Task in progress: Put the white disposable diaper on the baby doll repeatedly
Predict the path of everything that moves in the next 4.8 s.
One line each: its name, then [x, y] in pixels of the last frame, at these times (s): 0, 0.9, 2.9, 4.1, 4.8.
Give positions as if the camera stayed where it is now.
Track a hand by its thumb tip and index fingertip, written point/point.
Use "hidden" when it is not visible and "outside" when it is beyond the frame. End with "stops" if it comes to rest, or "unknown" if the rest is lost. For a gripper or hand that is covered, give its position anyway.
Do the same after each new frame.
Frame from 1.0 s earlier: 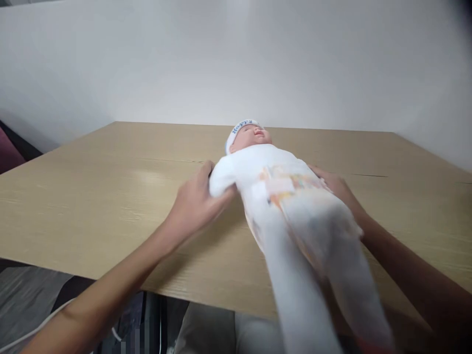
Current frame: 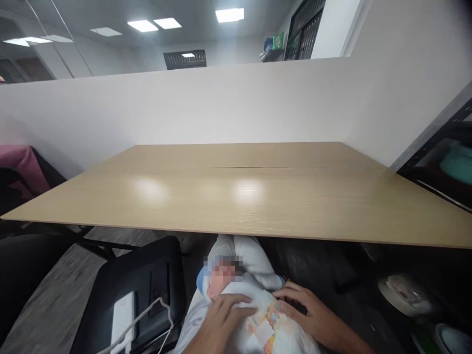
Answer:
baby doll in white outfit: [247, 310] [248, 318] [238, 314] [272, 326] [249, 205]
white disposable diaper: [273, 331] [284, 350] [251, 250] hidden hidden
left hand: outside/[255, 315] [281, 335]/[273, 327] outside/[295, 345] [227, 325]/[219, 289] [224, 195]/[220, 192]
right hand: [278, 300]/[270, 301] [268, 305]/[257, 299] unknown

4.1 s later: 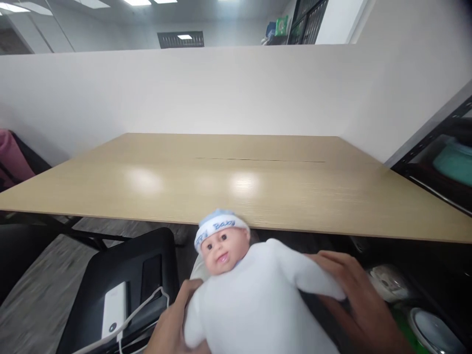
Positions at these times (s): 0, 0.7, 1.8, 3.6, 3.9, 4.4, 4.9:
baby doll in white outfit: [262, 320] [244, 199] [239, 164] [236, 155] stops
white disposable diaper: hidden hidden hidden [250, 255] [242, 248] [237, 238] [233, 225]
left hand: [216, 318]/[209, 283] [218, 187]/[214, 185] [211, 161]/[207, 155] unknown
right hand: [317, 283]/[305, 260] [274, 188]/[277, 185] [264, 164]/[263, 156] [265, 275]/[261, 266] [261, 252]/[270, 240] [234, 231]/[232, 211] [231, 235]/[227, 213]

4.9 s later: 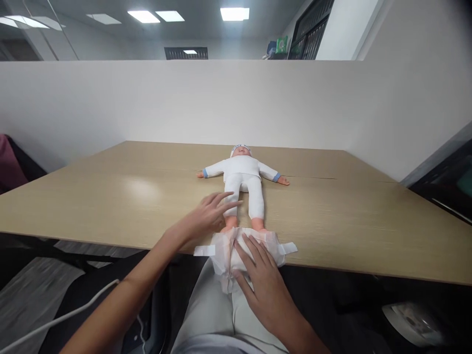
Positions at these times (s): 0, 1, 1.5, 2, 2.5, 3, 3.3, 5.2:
baby doll in white outfit: [243, 174] [239, 165] [242, 159] [241, 160] [241, 165] [242, 172] stops
white disposable diaper: [240, 258] [245, 252] [241, 226] [238, 204] [241, 205] [243, 201] [243, 201] [242, 179]
left hand: [219, 220]/[241, 207] [256, 179]/[265, 170] [256, 164]/[258, 157] [254, 166]/[255, 158] [254, 187]/[261, 176] [214, 211]/[235, 205] [214, 209]/[235, 208] [235, 160]/[231, 165]
right hand: [237, 271]/[233, 243] [236, 229]/[233, 212] unknown

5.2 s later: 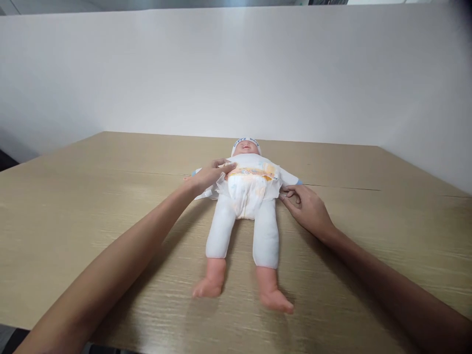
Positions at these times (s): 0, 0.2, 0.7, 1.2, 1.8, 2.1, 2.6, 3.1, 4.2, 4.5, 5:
white disposable diaper: [248, 192] [247, 192] [246, 200] [245, 202] [246, 202] [245, 196] [244, 202] [247, 204] [246, 200] stops
left hand: [239, 165]/[232, 172] [237, 154]/[232, 148] [275, 189]/[269, 181] [271, 194]/[268, 181] [272, 186]/[269, 162] [217, 180]/[222, 174] [210, 195]/[201, 197] [210, 180]/[212, 174] [229, 176]/[227, 176] [231, 176]/[227, 175] [238, 176]/[227, 175]
right hand: [280, 196]/[282, 192] [279, 197]/[282, 196] [282, 195]/[290, 203] [261, 174]/[272, 182] [269, 199]/[260, 179] [271, 198]/[261, 178] [219, 187]/[220, 185] [222, 192]/[220, 174] [229, 177]/[225, 165] [229, 179]/[225, 166] [247, 168]/[239, 153]

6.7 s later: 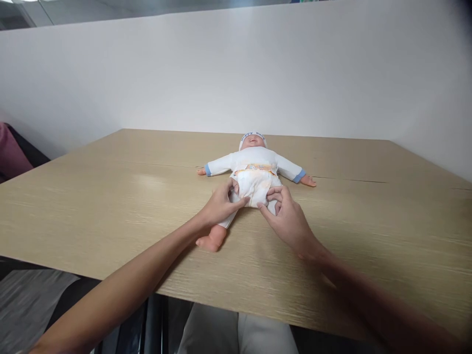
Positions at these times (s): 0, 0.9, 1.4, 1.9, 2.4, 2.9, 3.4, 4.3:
left hand: [248, 198]/[239, 194] [248, 201]/[237, 194] [251, 199]/[249, 200] [253, 200]/[250, 197] [253, 202]/[239, 209] [253, 201]/[245, 208] [252, 201]/[249, 202] [235, 204]/[229, 190]
right hand: [260, 203]/[269, 196] [265, 202]/[277, 200] [265, 202]/[275, 201] [263, 203]/[269, 210] [257, 206]/[269, 216] [258, 204]/[257, 199] [259, 201]/[255, 195] [274, 209]/[279, 202]

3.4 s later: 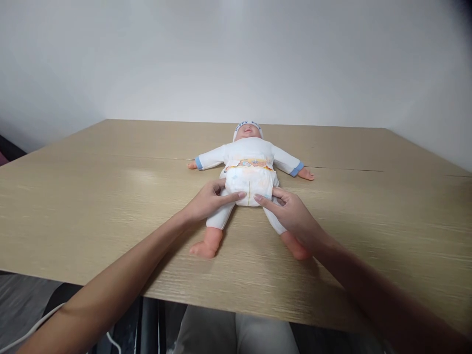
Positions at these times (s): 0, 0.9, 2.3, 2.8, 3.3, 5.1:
baby doll in white outfit: [249, 162] [249, 162] [283, 317] outside outside hidden
white disposable diaper: [249, 183] [248, 183] [378, 331] outside outside hidden
left hand: [247, 195]/[244, 195] [229, 198]/[222, 184] [215, 320]/[213, 281] unknown
right hand: [254, 195]/[251, 188] [271, 203]/[276, 195] [330, 251]/[309, 222] outside/[282, 343] outside unknown

